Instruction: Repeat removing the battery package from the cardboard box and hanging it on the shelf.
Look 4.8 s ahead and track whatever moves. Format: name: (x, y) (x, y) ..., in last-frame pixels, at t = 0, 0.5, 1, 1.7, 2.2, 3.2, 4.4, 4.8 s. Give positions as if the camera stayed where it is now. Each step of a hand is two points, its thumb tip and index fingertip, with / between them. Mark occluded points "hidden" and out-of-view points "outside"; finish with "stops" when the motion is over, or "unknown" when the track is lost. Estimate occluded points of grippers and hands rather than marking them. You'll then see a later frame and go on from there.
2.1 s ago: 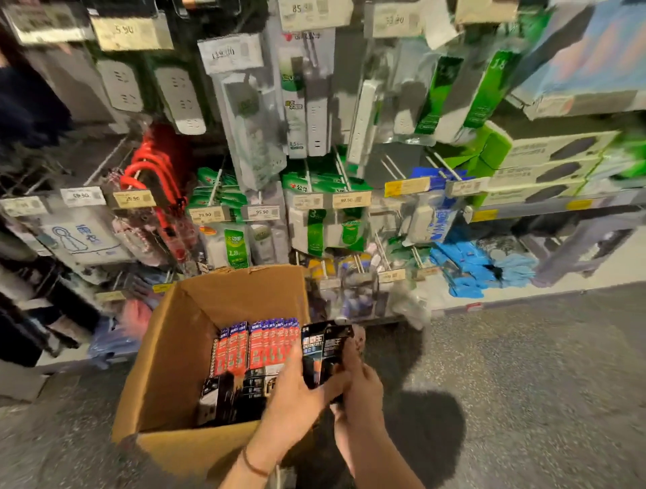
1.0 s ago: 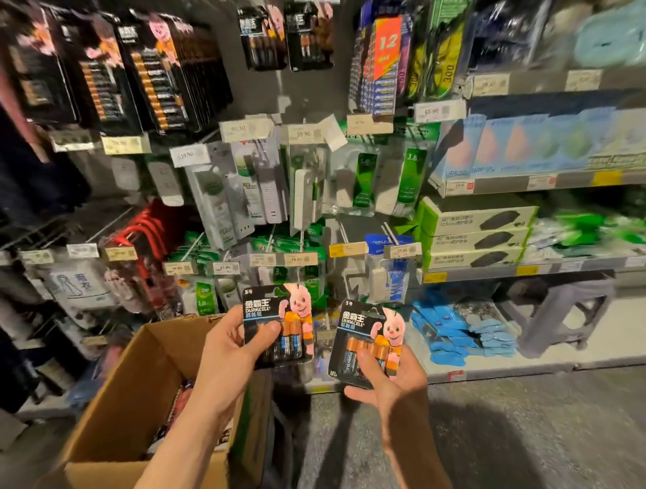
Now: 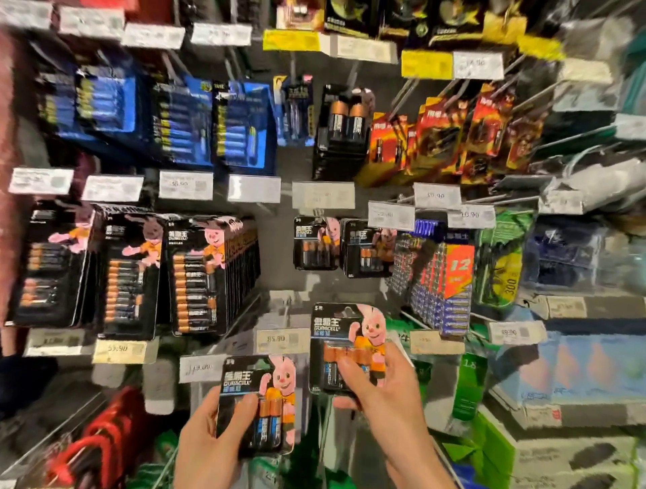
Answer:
black Duracell battery four-pack: (347, 349) (360, 295) (342, 250) (325, 242) (320, 236) hidden hidden hidden
black Duracell battery four-pack: (258, 403) (274, 347) (288, 295) (290, 266) (296, 265) (324, 242) (316, 245) (316, 245)
right hand: (341, 363)/(350, 339) (355, 306)/(359, 292) (335, 258)/(342, 245) (322, 248)/(325, 239) (316, 245)/(317, 265) (331, 249)/(328, 249) (333, 345)/(332, 330) outside/(322, 482)

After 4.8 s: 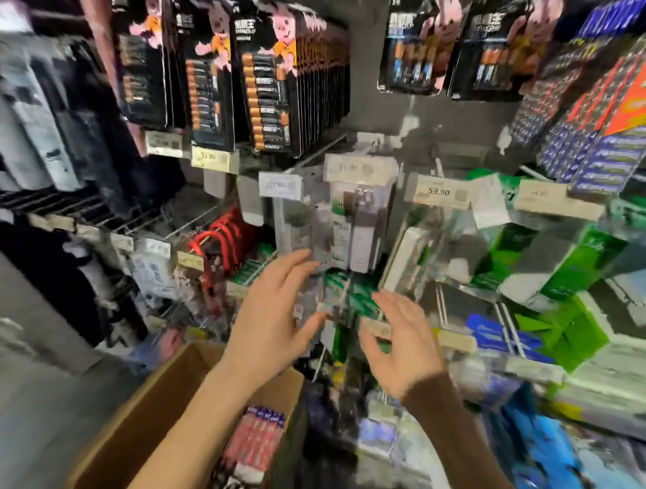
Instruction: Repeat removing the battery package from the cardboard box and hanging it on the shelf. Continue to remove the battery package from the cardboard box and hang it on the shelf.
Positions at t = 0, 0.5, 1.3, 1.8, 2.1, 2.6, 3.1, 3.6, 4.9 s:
black Duracell battery four-pack: hidden hidden hidden hidden hidden hidden (174, 450) (229, 449) outside
left hand: (326, 314)/(317, 266) outside outside (168, 483)/(190, 450) (170, 485)/(192, 446) (167, 481)/(183, 452) (158, 457)/(175, 430) outside (220, 439)/(248, 420)
right hand: (363, 329)/(372, 297) outside outside outside/(195, 478) (185, 473)/(214, 451) outside (178, 464)/(192, 454) (225, 450)/(234, 440) outside/(324, 473)

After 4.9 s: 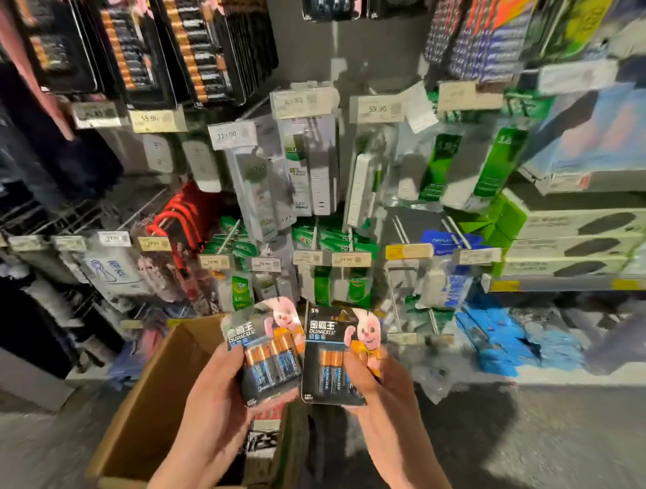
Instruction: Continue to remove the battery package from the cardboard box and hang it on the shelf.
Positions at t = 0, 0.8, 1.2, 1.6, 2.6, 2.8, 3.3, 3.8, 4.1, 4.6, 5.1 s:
black Duracell battery four-pack: (341, 355) (420, 180) (404, 56) (403, 16) outside outside outside outside outside outside hidden
black Duracell battery four-pack: (265, 351) (346, 142) outside outside outside outside hidden hidden hidden hidden hidden
left hand: (244, 347)/(264, 330) (350, 167)/(332, 136) (323, 7)/outside outside outside outside outside outside outside (309, 149)/(301, 132) (285, 446)/(257, 398)
right hand: (340, 362)/(338, 342) (428, 182)/(424, 160) (408, 45)/(407, 30) outside outside outside outside outside (350, 73)/(361, 49) (319, 186)/(316, 172) (287, 417)/(283, 367)

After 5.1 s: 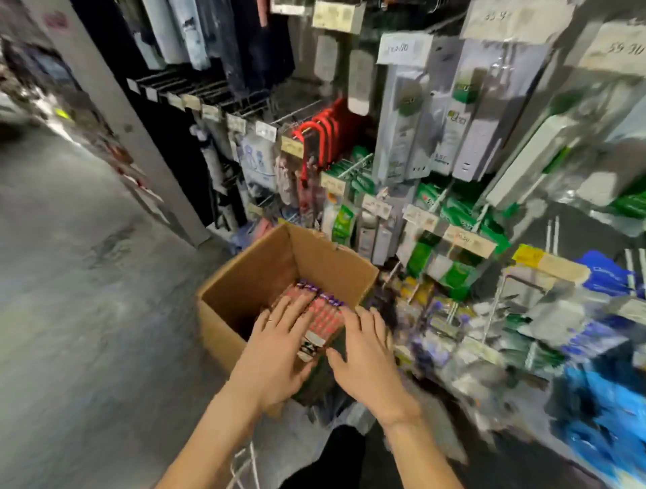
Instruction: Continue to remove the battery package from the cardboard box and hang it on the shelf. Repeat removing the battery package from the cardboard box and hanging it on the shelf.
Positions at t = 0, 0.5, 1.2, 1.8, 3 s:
left hand: (316, 361)/(313, 311) (275, 388)/(276, 338) (251, 324)/(253, 314) (266, 329)/(266, 331) (262, 282)/(260, 282)
right hand: (329, 341)/(345, 301) (305, 385)/(324, 352) (265, 325)/(273, 308) (280, 336)/(286, 328) (277, 308)/(287, 305)

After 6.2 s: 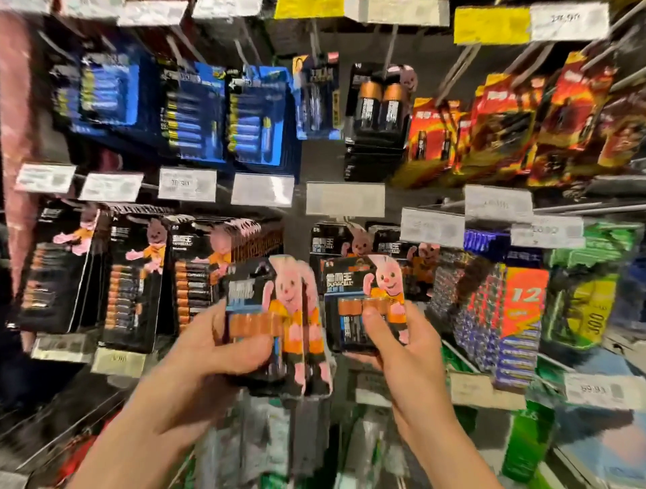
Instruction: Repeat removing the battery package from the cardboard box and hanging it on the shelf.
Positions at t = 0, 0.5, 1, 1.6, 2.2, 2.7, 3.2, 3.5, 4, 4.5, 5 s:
black Duracell battery four-pack: (364, 302) (348, 259) (352, 259) (352, 259) hidden hidden hidden hidden hidden hidden hidden
black Duracell battery four-pack: (306, 338) (316, 306) (327, 274) (354, 297) (348, 261) (344, 262) (343, 260) (343, 261) (342, 259) hidden hidden
black Duracell battery four-pack: (264, 325) (277, 297) (290, 268) (312, 289) (286, 268) (292, 265) (294, 263) (296, 265) (292, 280) (341, 252) (338, 261)
right hand: (364, 302)/(364, 295) (349, 260)/(344, 266) (350, 310)/(358, 309) (357, 314)/(346, 325) (359, 274)/(349, 280) (358, 272)/(351, 283) (358, 270)/(350, 285) (357, 273)/(353, 277) (367, 309)/(370, 304) (351, 274)/(354, 283) (342, 286)/(345, 285)

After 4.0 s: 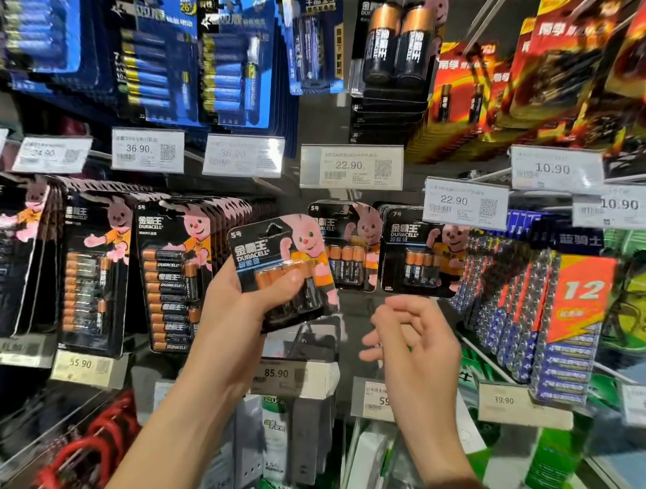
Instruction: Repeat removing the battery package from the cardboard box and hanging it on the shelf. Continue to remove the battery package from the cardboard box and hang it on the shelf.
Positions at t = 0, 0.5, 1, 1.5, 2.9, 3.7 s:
black Duracell battery four-pack: (283, 271) (344, 236) (341, 247) (340, 251) hidden hidden
left hand: (304, 283)/(290, 252) (356, 239)/(310, 213) (347, 256)/(310, 228) (340, 279)/(302, 248) unknown
right hand: (377, 308)/(382, 301) (357, 263)/(361, 276) (347, 277)/(350, 277) (363, 324)/(384, 304) unknown

